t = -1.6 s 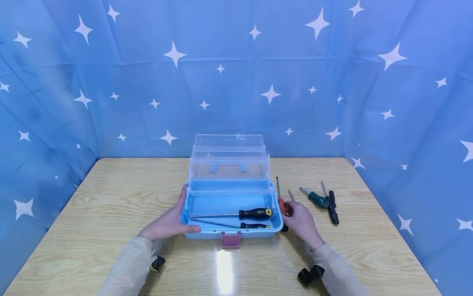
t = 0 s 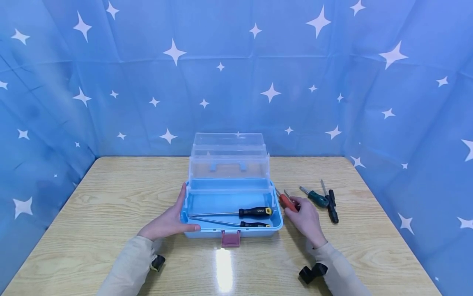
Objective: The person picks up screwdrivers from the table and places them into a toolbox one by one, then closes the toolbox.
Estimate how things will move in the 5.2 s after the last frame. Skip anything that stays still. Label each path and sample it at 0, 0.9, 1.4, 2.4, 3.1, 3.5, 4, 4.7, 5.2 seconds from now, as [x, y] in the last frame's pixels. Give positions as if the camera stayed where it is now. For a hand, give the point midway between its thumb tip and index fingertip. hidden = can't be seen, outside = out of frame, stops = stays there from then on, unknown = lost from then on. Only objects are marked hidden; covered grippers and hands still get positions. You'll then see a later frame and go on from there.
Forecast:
orange-handled screwdriver: [286, 201] [292, 195] [294, 193] [298, 188] [296, 186] [301, 183] [298, 183] [286, 187] [278, 189]
right hand: [295, 203] [301, 197] [303, 195] [310, 192] [309, 190] [314, 188] [311, 188] [298, 190] [291, 192]

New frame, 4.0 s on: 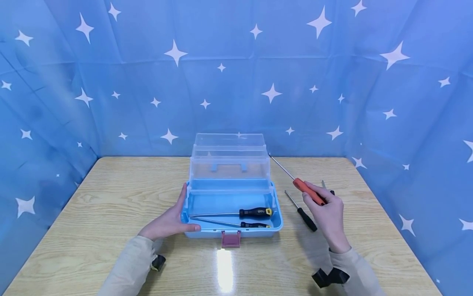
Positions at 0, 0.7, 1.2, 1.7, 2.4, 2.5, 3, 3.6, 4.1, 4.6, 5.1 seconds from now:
orange-handled screwdriver: [299, 183] [286, 188] [278, 190] [268, 194] [246, 206] [244, 206] [237, 205] [229, 215] stops
right hand: [311, 189] [298, 191] [291, 193] [281, 197] [259, 207] [257, 207] [249, 206] [248, 208] [268, 204] [277, 202] [286, 203]

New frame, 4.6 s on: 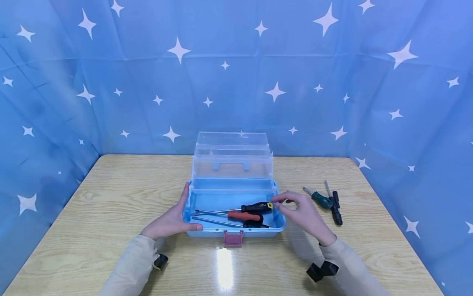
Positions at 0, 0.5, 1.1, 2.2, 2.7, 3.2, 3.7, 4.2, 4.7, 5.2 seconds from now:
right hand: [280, 203] [289, 203] [297, 206] [312, 211] [312, 212] [312, 213] [312, 216] [312, 217] [311, 215] [311, 212]

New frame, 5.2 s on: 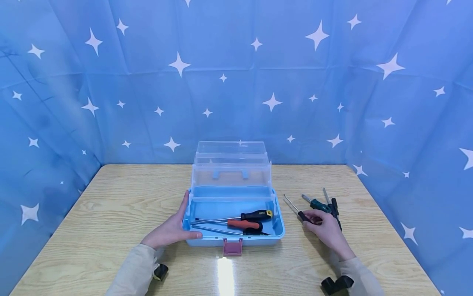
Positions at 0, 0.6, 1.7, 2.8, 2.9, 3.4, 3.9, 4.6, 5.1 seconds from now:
slim black-handled screwdriver: [301, 215] [299, 208] [307, 199] [293, 195] [292, 195] [286, 192] [281, 190] [274, 186] [266, 185]
right hand: [310, 218] [308, 212] [315, 203] [303, 199] [302, 198] [297, 195] [291, 193] [285, 188] [277, 186]

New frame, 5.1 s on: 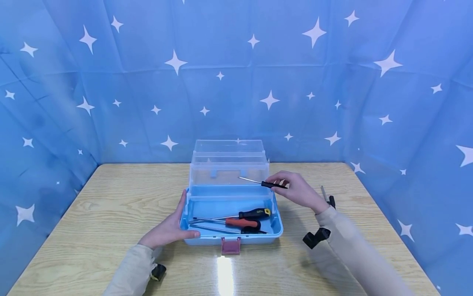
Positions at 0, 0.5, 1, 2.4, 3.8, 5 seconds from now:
slim black-handled screwdriver: [264, 183] [255, 183] [249, 181] [233, 187] stops
right hand: [275, 185] [266, 184] [260, 183] [250, 185] [279, 192] [297, 203]

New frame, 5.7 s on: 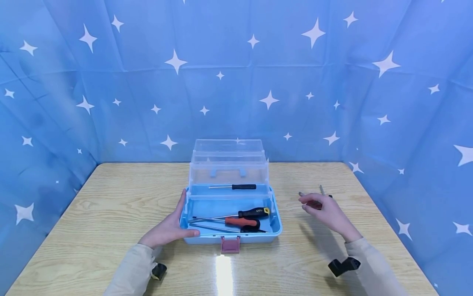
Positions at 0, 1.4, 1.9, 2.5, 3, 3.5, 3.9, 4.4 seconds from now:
pair of small black screwdrivers: [327, 195] [327, 195] [327, 195] [330, 208] [330, 207] [331, 206] [333, 206] [336, 207]
right hand: [307, 204] [328, 206] [333, 207] [337, 212] [338, 214] [343, 216] [345, 216] [347, 217]

